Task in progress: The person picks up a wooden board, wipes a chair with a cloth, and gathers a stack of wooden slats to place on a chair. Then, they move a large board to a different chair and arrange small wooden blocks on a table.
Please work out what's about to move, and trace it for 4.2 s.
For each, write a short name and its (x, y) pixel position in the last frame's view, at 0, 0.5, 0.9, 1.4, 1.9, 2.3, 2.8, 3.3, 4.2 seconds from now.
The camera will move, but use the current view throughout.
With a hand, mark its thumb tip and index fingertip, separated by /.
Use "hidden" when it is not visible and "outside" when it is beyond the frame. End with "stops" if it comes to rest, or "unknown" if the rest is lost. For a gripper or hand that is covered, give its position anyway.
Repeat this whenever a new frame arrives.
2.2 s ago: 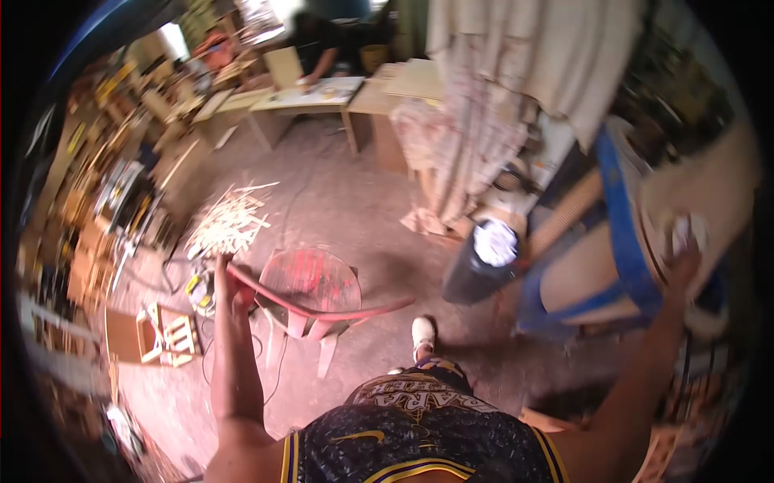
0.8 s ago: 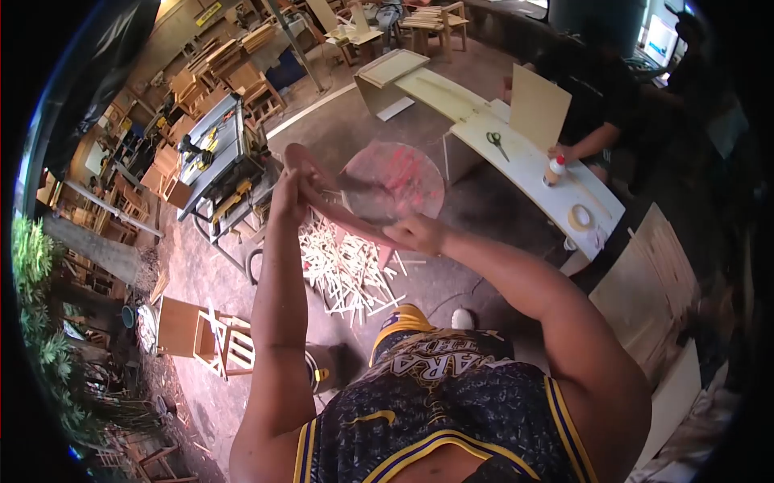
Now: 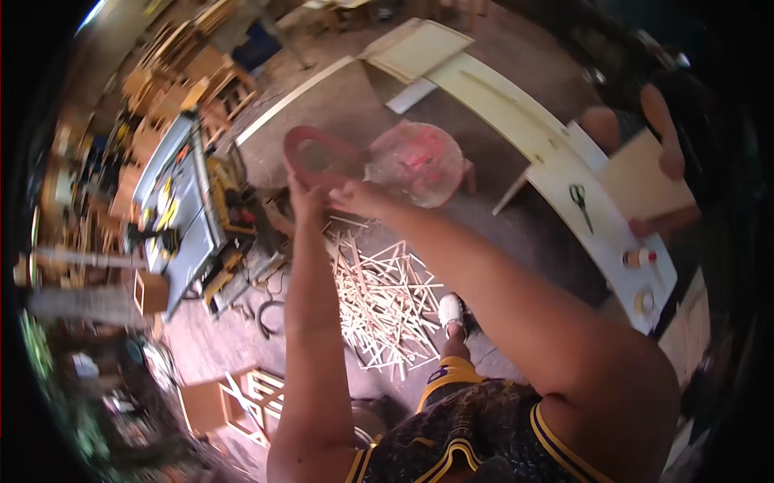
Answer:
red plastic chair: (387, 165) (369, 196) stops
large bundle of long wooden slats: hidden (694, 336) (694, 336) (694, 336) (693, 338) (695, 340) (691, 347) (684, 357) (688, 382)
left hand: (318, 187)/(306, 167) (430, 291)/(422, 278) (604, 394)/(607, 381) (684, 370)/(685, 359) (708, 322)/(710, 309) (705, 337)/(704, 326) (703, 349)/(697, 343) (694, 355)/(685, 352) (701, 391)/(698, 376)
right hand: (335, 202)/(345, 204) (570, 409)/(577, 399) (588, 454)/(589, 451) (659, 412)/(652, 408) (696, 353)/(686, 353) (698, 349)/(693, 350) (696, 356)/(690, 355) (692, 367)/(687, 364) (693, 390)/(687, 382)

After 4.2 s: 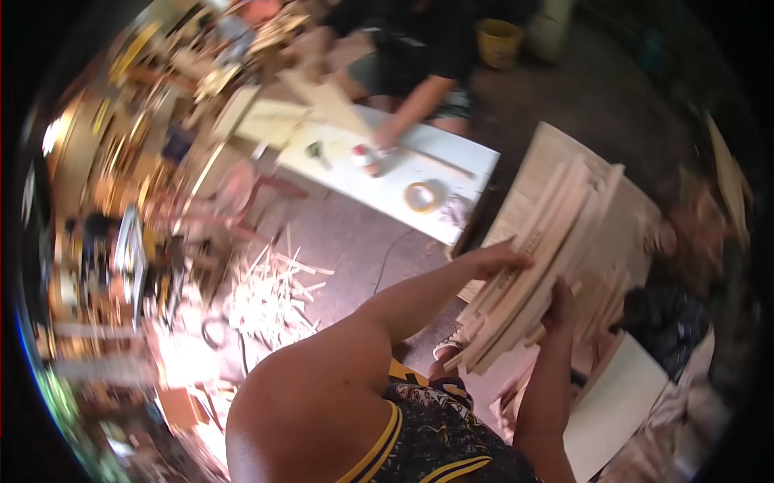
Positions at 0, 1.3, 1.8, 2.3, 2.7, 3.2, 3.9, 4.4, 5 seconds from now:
large bundle of long wooden slats: (538, 266) (227, 184) (238, 199) (238, 188) stops
small bundle of short wooden slats: (597, 311) (597, 311) (597, 311) (597, 311) (597, 311) (597, 311) (599, 302) (549, 306) (318, 289)
left hand: (533, 263)/(535, 245) (209, 184)/(215, 186) (219, 199)/(223, 207) (206, 196)/(204, 195) (232, 257)/(239, 247) (389, 320)/(402, 307) (579, 305)/(591, 289) (555, 317)/(546, 310) (320, 290)/(326, 287)
right hand: (556, 275)/(545, 267) (214, 172)/(224, 179) (225, 178)/(234, 177) (225, 184)/(233, 176) (320, 301)/(343, 307) (467, 356)/(485, 362) (595, 314)/(612, 322) (550, 313)/(547, 306) (308, 314)/(311, 291)

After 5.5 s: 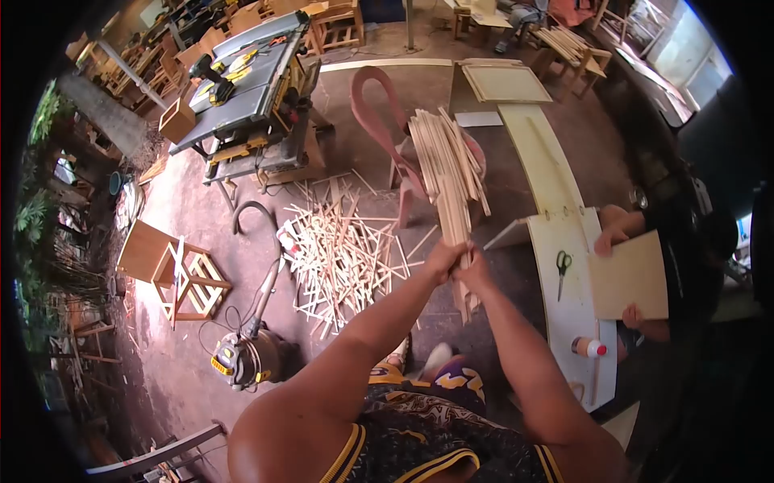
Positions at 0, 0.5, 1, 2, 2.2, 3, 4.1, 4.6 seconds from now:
small bundle of short wooden slats: (461, 256) (445, 165) (445, 166) hidden hidden hidden hidden hidden
square plywood-top table: (619, 429) (619, 429) (619, 429) (619, 429) (619, 429) (619, 429) (619, 429) (570, 482)
left hand: (469, 246)/(466, 240) (449, 157)/(438, 154) (329, 264)/(316, 263) (486, 432)/(487, 421) (497, 463)/(499, 453) outside outside (543, 460)/(541, 451)
right hand: (450, 269)/(462, 246) (430, 144)/(438, 144) (454, 177)/(464, 163) outside outside outside unknown

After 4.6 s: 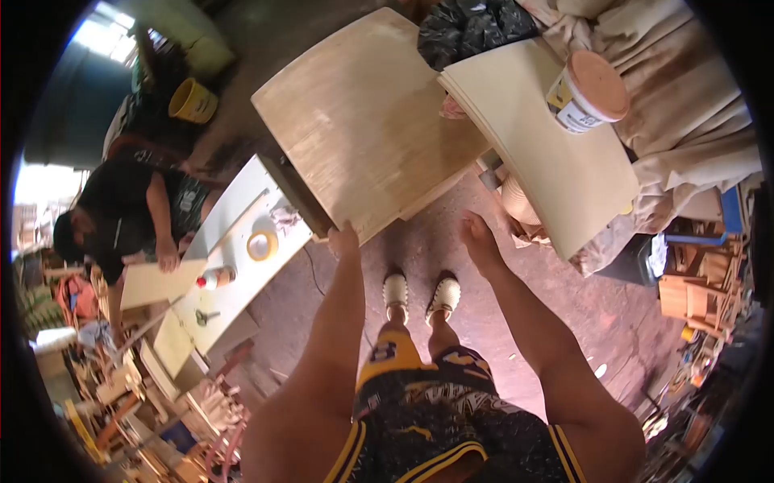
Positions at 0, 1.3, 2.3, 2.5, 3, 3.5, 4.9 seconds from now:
square plywood-top table: (363, 127) (392, 191) (444, 313) (453, 333) (456, 359) (455, 365) outside
left hand: (345, 218)/(339, 224) (342, 300)/(342, 298) (387, 410)/(387, 408) (378, 414)/(380, 408) (361, 402)/(360, 397) (364, 380)/(365, 374) unknown
right hand: (462, 224)/(466, 211) (489, 244)/(489, 238) (518, 372)/(510, 372) (513, 400)/(506, 400) (492, 434)/(485, 430) (529, 390)/(531, 389) outside

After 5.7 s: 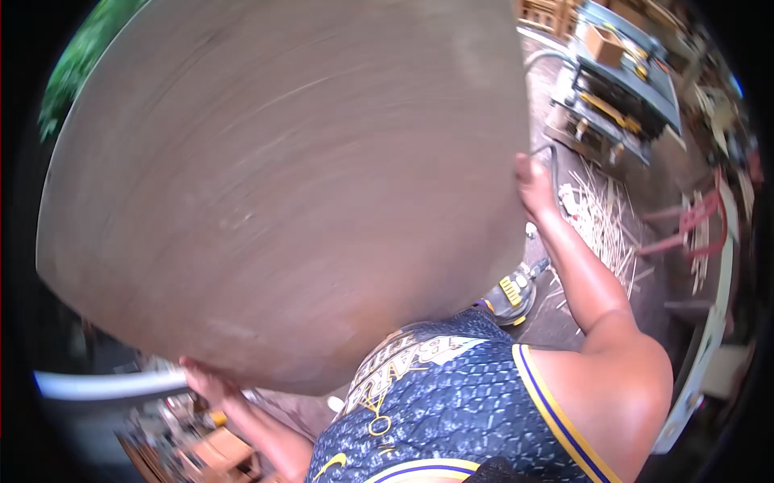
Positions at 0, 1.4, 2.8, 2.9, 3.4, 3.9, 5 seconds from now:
square plywood-top table: (290, 187) (322, 92) (348, 104) stops
small wooden chair frame with panel: (434, 161) (434, 161) (414, 130) (414, 130) (421, 107) (311, 3) (278, 20)
red-handled hand saw: hidden (383, 112) (459, 146) (468, 156) (460, 118) outside (324, 1)
left hand: (180, 363)/(183, 341) (248, 66)/(252, 75) (395, 81)/(398, 79) (396, 81)/(398, 82) (388, 41)/(395, 43) outside outside
right hand: (521, 154)/(512, 171) (354, 73)/(363, 83) (439, 186)/(444, 190) (444, 188)/(446, 191) (464, 164)/(464, 169) (363, 18)/(363, 26) (324, 20)/(330, 26)

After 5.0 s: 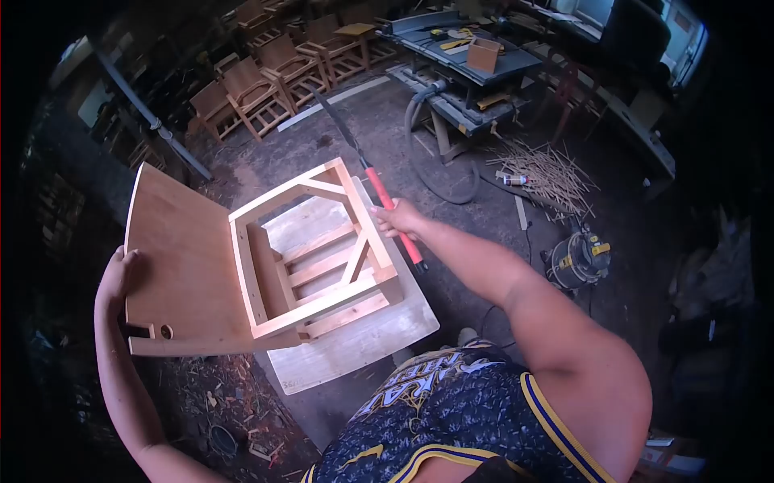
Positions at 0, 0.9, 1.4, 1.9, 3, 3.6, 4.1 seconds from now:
small wooden chair frame with panel: (260, 266) (329, 216) (320, 214) (342, 216) (286, 270) (292, 279) (312, 321)
red-handled hand saw: (373, 179) (566, 121) (535, 72) (515, 55) hidden hidden hidden
left hand: (136, 251)/(140, 250) (387, 226)/(369, 222) (385, 215)/(364, 214) (495, 264)/(490, 282) (317, 288)/(309, 304) (516, 326)/(517, 335) (584, 401)/(582, 404)
right hand: (373, 210)/(379, 215) (555, 134)/(555, 136) (529, 76)/(535, 77) (513, 59)/(520, 61) (280, 202)/(278, 203) (279, 215)/(259, 208) (462, 355)/(454, 353)

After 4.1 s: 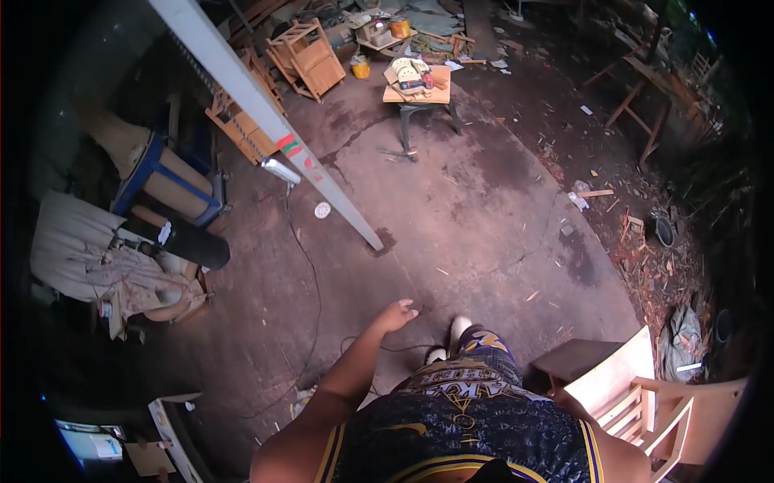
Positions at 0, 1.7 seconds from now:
red power sander: (426, 81) (492, 104)
left hand: (415, 313)/(408, 303) (498, 103)/(500, 100)
right hand: (542, 392)/(546, 392) (518, 163)/(528, 169)

